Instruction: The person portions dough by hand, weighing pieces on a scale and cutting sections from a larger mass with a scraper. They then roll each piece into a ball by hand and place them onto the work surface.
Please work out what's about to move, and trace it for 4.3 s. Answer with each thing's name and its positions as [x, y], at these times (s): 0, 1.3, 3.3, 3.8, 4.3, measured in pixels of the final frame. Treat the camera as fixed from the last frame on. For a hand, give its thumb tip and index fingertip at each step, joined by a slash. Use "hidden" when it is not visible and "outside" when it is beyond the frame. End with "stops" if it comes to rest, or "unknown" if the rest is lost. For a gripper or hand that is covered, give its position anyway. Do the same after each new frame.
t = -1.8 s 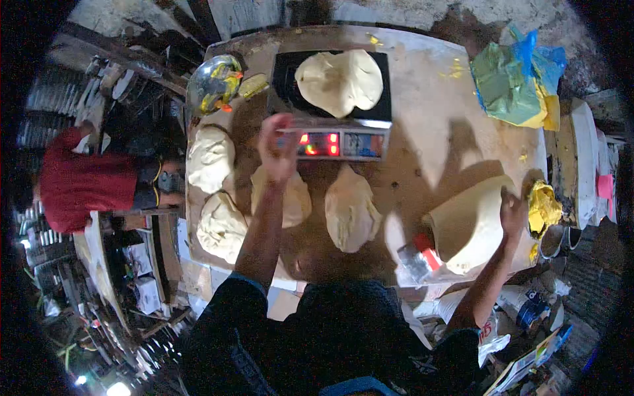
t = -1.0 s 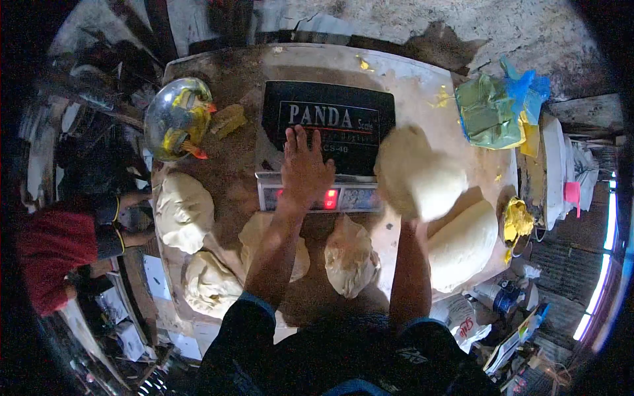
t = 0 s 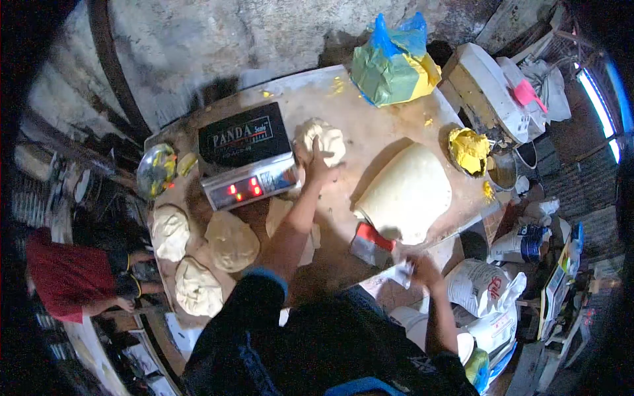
dough scraper with red handle: [372, 245] [452, 271] [355, 217] [362, 221] [413, 235]
portion of dough: hidden hidden [340, 260] [246, 122] [244, 134]
left hand: [336, 157]/[316, 139] [434, 226]/[436, 203] [337, 266]/[328, 242] [246, 127]/[238, 106] [327, 205]/[323, 192]
right hand: [406, 264]/[407, 254] [456, 268]/[455, 267] [356, 222]/[349, 210] [365, 225]/[369, 214] [418, 234]/[425, 226]

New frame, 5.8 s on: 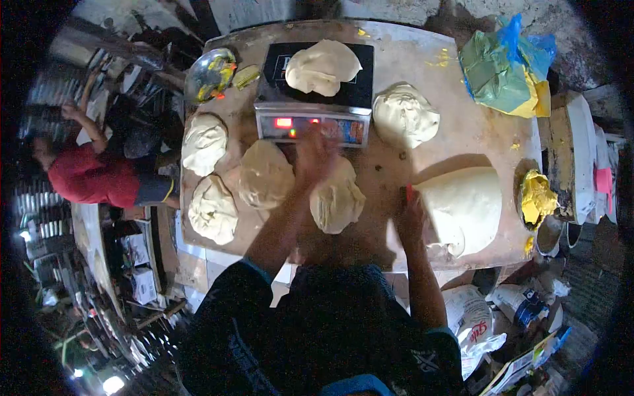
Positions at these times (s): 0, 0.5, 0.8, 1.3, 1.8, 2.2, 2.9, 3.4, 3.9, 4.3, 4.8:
dough scraper with red handle: [409, 196] [444, 248] [415, 213] [404, 191] [409, 190] [452, 250] [408, 193] [404, 194] [454, 254] [423, 242] [406, 244]
left hand: [336, 136]/[333, 127] [417, 215]/[413, 206] [401, 235]/[394, 226] [358, 103]/[368, 108] [382, 182]/[381, 175] [423, 222]/[418, 212] [379, 200]/[380, 204] [366, 114]/[357, 82] [421, 218]/[414, 212] [397, 231]/[393, 223] [282, 118]/[279, 114]
right hand: [403, 203]/[412, 185] [444, 253]/[459, 247] [415, 230]/[429, 215] [399, 197]/[408, 182] [407, 195]/[417, 183] [452, 258]/[465, 255] [403, 201]/[408, 187] [407, 203]/[415, 181] [452, 263]/[464, 259] [426, 249]/[439, 238] [403, 243]/[418, 237]

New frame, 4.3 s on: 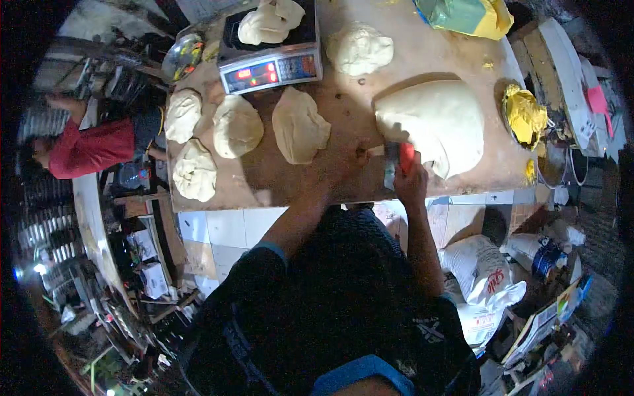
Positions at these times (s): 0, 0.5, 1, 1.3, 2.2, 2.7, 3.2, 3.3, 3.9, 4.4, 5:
dough scraper with red handle: [399, 160] [385, 171] [377, 177] [377, 177] [377, 177] [377, 177] [424, 199] [449, 214] [409, 131] [411, 168] [356, 119]
large mass of dough: [434, 125] [434, 125] [434, 125] [434, 125] [434, 125] [434, 125] [434, 125] [434, 125] [420, 121] [442, 122] [442, 122]
portion of dough: [270, 21] [270, 21] [267, 19] [288, 22] [433, 48] stops
portion of dough: hidden hidden hidden hidden hidden hidden hidden hidden [370, 133] [363, 144] [356, 172]
left hand: [371, 155]/[367, 150] [233, 62]/[231, 60] [237, 40]/[221, 31] [253, 41]/[240, 24] [275, 40]/[263, 27] [274, 36]/[260, 24] [445, 146]/[442, 124] [447, 145]/[447, 122] [353, 179]/[355, 160] [396, 158]/[388, 116] [342, 168]/[352, 149]
right hand: [400, 162]/[412, 148] [378, 165]/[394, 158] [244, 26]/[241, 8] [279, 8]/[280, 6] [462, 40]/[449, 35] [402, 149]/[409, 154] [423, 203]/[435, 199] [449, 210]/[467, 206] [412, 134]/[416, 125] [415, 168]/[422, 144] [353, 143]/[346, 113]

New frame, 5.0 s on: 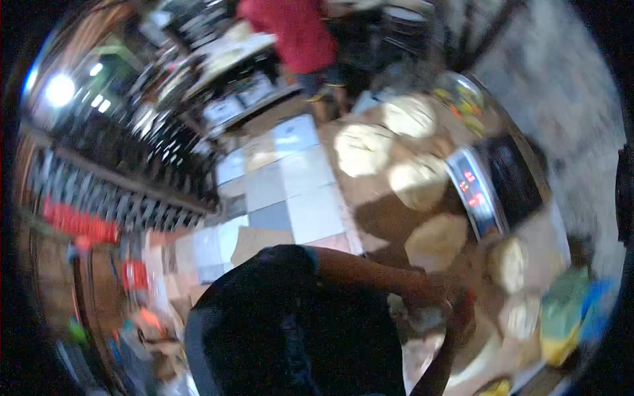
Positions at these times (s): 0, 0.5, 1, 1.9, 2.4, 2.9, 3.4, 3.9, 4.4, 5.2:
dough scraper with red handle: [466, 299] [450, 333] [418, 355] [449, 344] [477, 311] [478, 311] [445, 371] [463, 315] [469, 319] [429, 383]
portion of dough: [426, 315] [502, 127] [516, 170] stops
left hand: [432, 308]/[449, 311] [531, 151]/[556, 137] [522, 179]/[538, 175] [444, 304]/[449, 294] [494, 269]/[492, 275] [511, 206]/[516, 197] [456, 332]/[463, 322] [437, 302]/[439, 297] [516, 156]/[515, 148] [448, 325]/[452, 319]
right hand: [448, 305]/[469, 291] [452, 325]/[462, 327] [426, 347]/[435, 359] [452, 346]/[463, 346] [479, 307]/[483, 310] [477, 304]/[486, 310] [447, 372]/[451, 379] [461, 316]/[476, 313] [469, 312]/[476, 319] [428, 382]/[435, 389]

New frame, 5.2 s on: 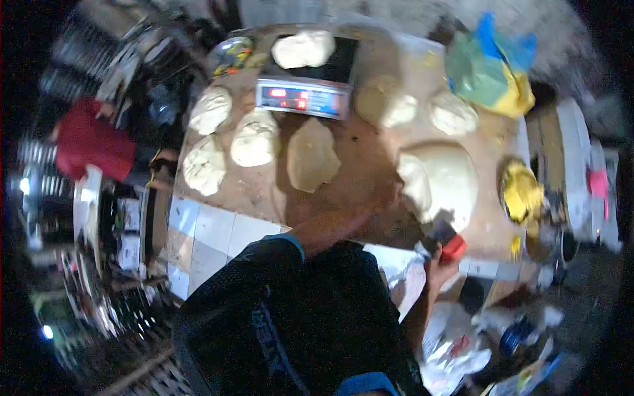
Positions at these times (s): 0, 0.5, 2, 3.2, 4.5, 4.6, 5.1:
dough scraper with red handle: [446, 242] [384, 180] [408, 217] hidden [402, 227] [402, 227] [387, 212]
portion of dough: [303, 49] [303, 49] [303, 49] [404, 89] [491, 232] [489, 229] [489, 235]
left hand: [401, 191]/[398, 185] [381, 195]/[380, 191] [385, 199]/[383, 188] [301, 65]/[293, 51] [480, 210]/[494, 199] [423, 202]/[436, 192] [312, 172]/[311, 161]
right hand: [440, 243]/[456, 239] [364, 186]/[373, 171] [402, 218]/[419, 211] [412, 90]/[411, 81] [492, 233]/[509, 237] [502, 239]/[503, 235] [386, 216]/[404, 219]

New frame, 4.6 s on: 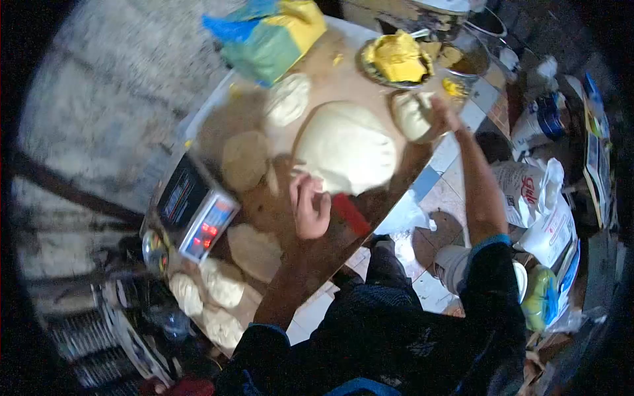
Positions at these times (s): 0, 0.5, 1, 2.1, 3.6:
dough scraper with red handle: [349, 217] [329, 223] [465, 219] [368, 205] [367, 207]
portion of dough: hidden hidden hidden [322, 221] [169, 195]
left hand: [325, 194]/[319, 178] [250, 273]/[242, 267] [393, 154]/[386, 139] [335, 234]/[298, 215] [180, 206]/[166, 191]
right hand: [429, 107]/[429, 101] [336, 223]/[350, 207] [464, 225]/[476, 211] [391, 195]/[374, 185] [371, 212]/[378, 193]

